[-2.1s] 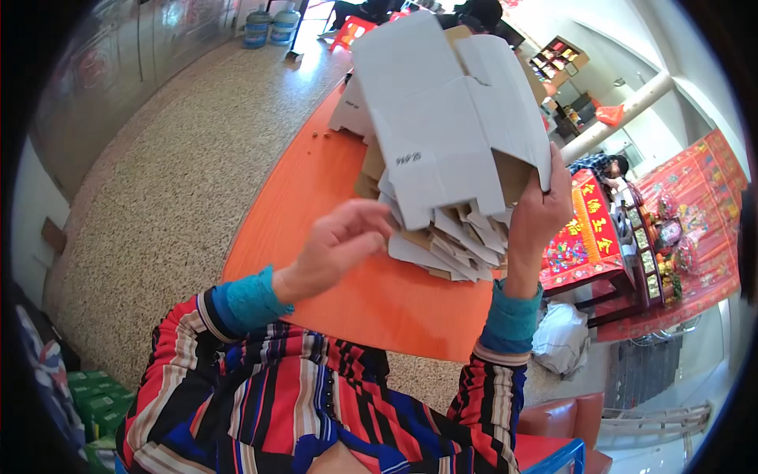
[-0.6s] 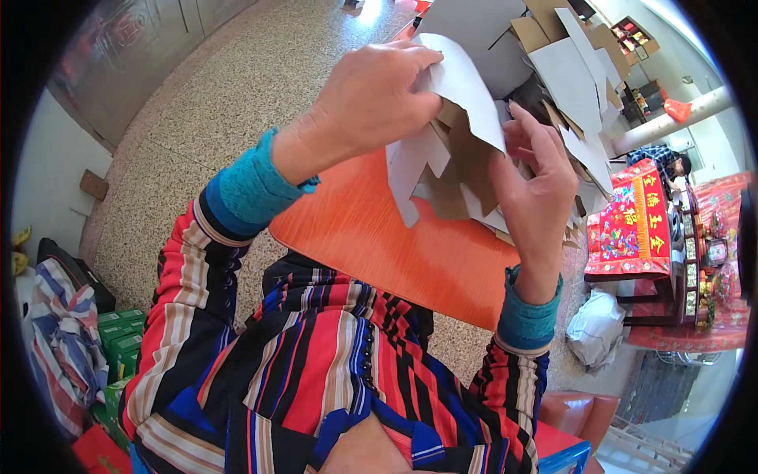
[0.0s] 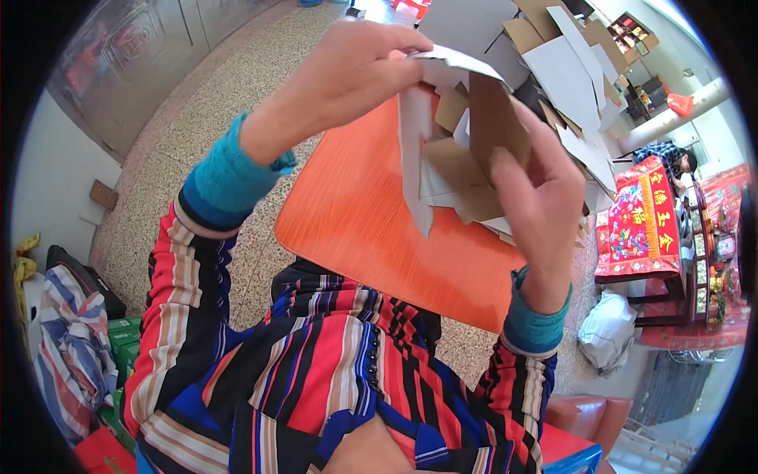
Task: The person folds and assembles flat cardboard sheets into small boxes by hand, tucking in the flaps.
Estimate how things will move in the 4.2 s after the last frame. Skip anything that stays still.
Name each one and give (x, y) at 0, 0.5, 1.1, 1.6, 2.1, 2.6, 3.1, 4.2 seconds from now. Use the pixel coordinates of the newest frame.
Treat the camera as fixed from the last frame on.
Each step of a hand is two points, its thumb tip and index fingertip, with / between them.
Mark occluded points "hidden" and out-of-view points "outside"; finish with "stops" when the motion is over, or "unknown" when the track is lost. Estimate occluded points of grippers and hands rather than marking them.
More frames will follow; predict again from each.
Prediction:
white cardboard box blank: (459, 136) (369, 148) (413, 120) (393, 109) (361, 159) (384, 170) (399, 113) (420, 155)
left hand: (402, 73)/(422, 56) (343, 153)/(349, 105) (324, 166)/(331, 120) (336, 110)/(346, 90) (308, 133)/(321, 128) (318, 162)/(335, 157) (362, 159)/(310, 56) (390, 123)/(403, 113)
right hand: (492, 167)/(504, 105) (425, 175)/(438, 132) (438, 174)/(438, 162) (432, 167)/(417, 146) (435, 191)/(439, 147) (460, 157)/(460, 149) (487, 101)/(491, 93) (520, 176)/(510, 162)

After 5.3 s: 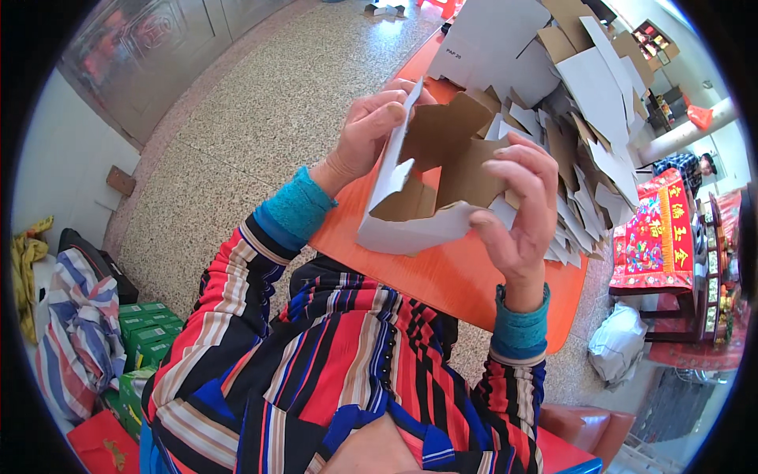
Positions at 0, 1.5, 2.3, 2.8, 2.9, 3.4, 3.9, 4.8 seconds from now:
white cardboard box blank: (436, 175) (445, 175) (446, 178) (442, 182) (441, 182) (442, 185) (442, 189) (440, 193)
left hand: (396, 111)/(411, 127) (437, 139)/(447, 132) (445, 143)/(449, 128) (440, 142)/(451, 123) (441, 143)/(453, 125) (450, 147)/(449, 138) (433, 142)/(444, 134) (443, 146)/(442, 137)
right hand: (457, 207)/(479, 173) (468, 183)/(490, 145) (481, 182)/(484, 149) (479, 183)/(480, 145) (479, 183)/(481, 143) (484, 173)/(477, 157) (485, 180)/(487, 146) (488, 187)/(487, 158)

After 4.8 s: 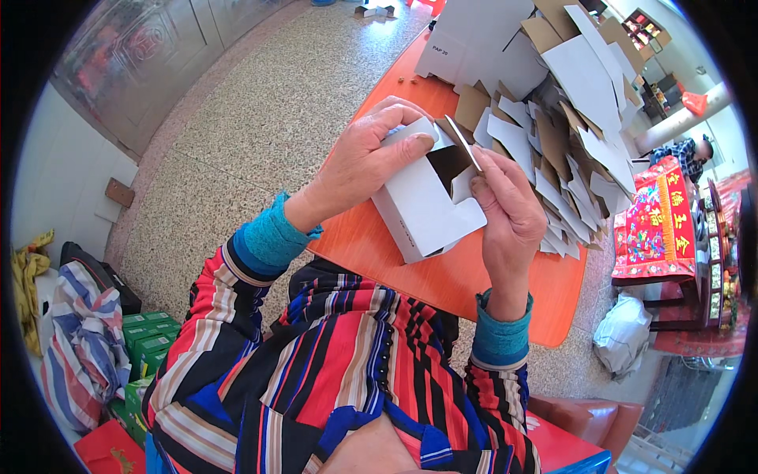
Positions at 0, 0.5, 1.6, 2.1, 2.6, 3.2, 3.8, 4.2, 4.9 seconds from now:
white cardboard box blank: (429, 190) (440, 188) (464, 193) (453, 191) (453, 196) (455, 196) (460, 196) (452, 205) (466, 204)
left hand: (429, 143)/(429, 134) (411, 146)/(428, 144) (425, 158)/(420, 160) (437, 172)/(467, 124) (428, 156)/(459, 125) (428, 146)/(453, 121) (432, 169)/(458, 151) (442, 202)/(460, 158) (436, 223)/(483, 171)
right hand: (477, 181)/(474, 153) (477, 191)/(514, 144) (522, 226)/(552, 175) (495, 220)/(522, 164) (493, 212)/(507, 171) (477, 222)/(521, 190) (485, 210)/(494, 190) (477, 217)/(477, 194) (438, 243)/(492, 181)

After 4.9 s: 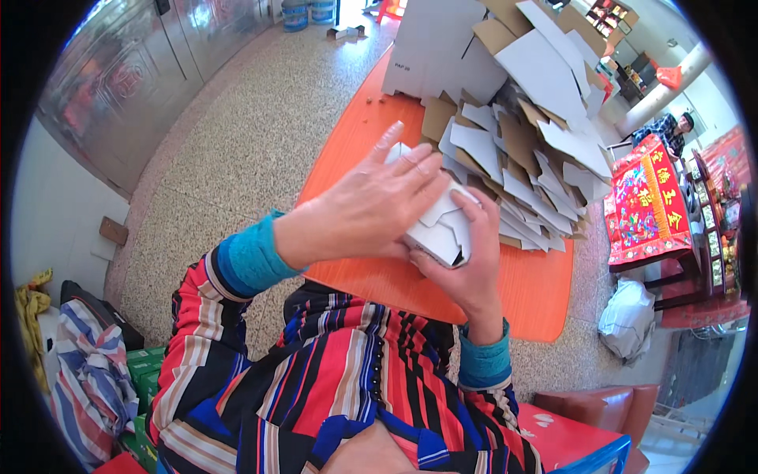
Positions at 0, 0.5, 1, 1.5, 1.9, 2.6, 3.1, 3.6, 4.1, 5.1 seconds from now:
white cardboard box blank: (436, 213) (406, 176) (401, 158) (385, 154) (397, 189) (380, 193) (409, 194) (385, 183) (388, 191) (379, 213)
left hand: (410, 236)/(447, 180) (380, 189)/(387, 123) (344, 143)/(359, 145) (353, 147)/(379, 168) (356, 153)/(381, 164) (368, 164)/(392, 169) (352, 168)/(370, 176) (362, 265)/(335, 179) (360, 252)/(351, 187) (348, 271)/(347, 209)
right hand: (414, 254)/(458, 188) (419, 245)/(468, 174) (441, 207)/(489, 158) (371, 248)/(378, 175) (392, 209)/(383, 169) (416, 197)/(430, 148) (443, 195)/(444, 168) (406, 215)/(417, 187) (395, 259)/(412, 208) (388, 279)/(417, 208)

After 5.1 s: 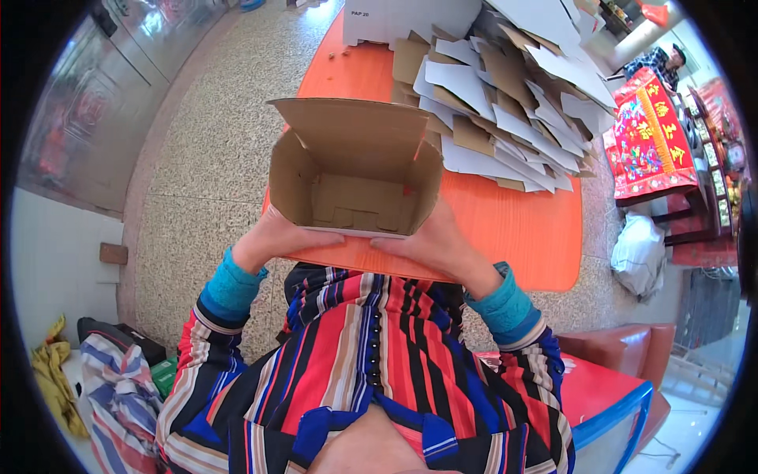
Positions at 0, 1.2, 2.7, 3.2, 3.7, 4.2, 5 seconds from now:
white cardboard box blank: (355, 175) (563, 234) (589, 175) (585, 165) hidden hidden hidden
white cardboard box blank: (539, 18) (539, 18) (539, 18) (539, 18) (539, 18) (539, 18) outside
left hand: (336, 243)/(325, 176) (429, 267)/(460, 200) (441, 293)/(463, 252) (448, 292)/(472, 257) (516, 326)/(559, 309) (504, 213)/(533, 198) (447, 134)/(462, 110)
right hand: (381, 245)/(401, 162) (500, 274)/(542, 232) (579, 182)/(578, 187) (544, 221)/(539, 221) (601, 228)/(594, 224) (622, 86)/(615, 77) (598, 19)/(590, 16)

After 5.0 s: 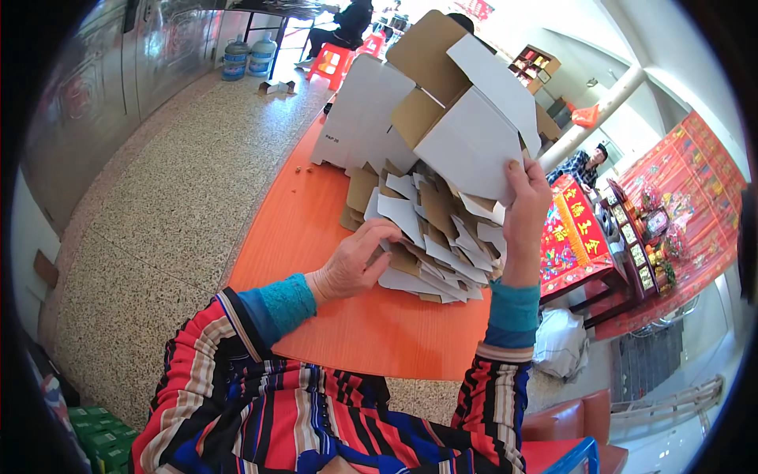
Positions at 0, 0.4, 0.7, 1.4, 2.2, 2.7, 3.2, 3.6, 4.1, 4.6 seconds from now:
white cardboard box blank: (468, 116) (401, 151) (341, 196) (351, 218) (256, 195) (258, 218) (253, 231) (259, 216) (302, 204) (290, 189)
left hand: (385, 256)/(399, 239) (360, 203)/(363, 169) (303, 190)/(312, 181) (295, 220)/(310, 230) (245, 208)/(267, 192) (200, 274)/(233, 247) (224, 247)/(247, 223) (260, 245)/(261, 228) (240, 213)/(253, 215) (306, 227)/(299, 216)
right hand: (512, 164)/(508, 160) (451, 222)/(457, 216) (401, 238)/(391, 220) (378, 245)/(377, 228) (359, 238)/(379, 197) (347, 232)/(337, 225) (336, 261)/(325, 273) (335, 250)/(312, 257) (337, 246)/(322, 241) (373, 262)/(359, 249)

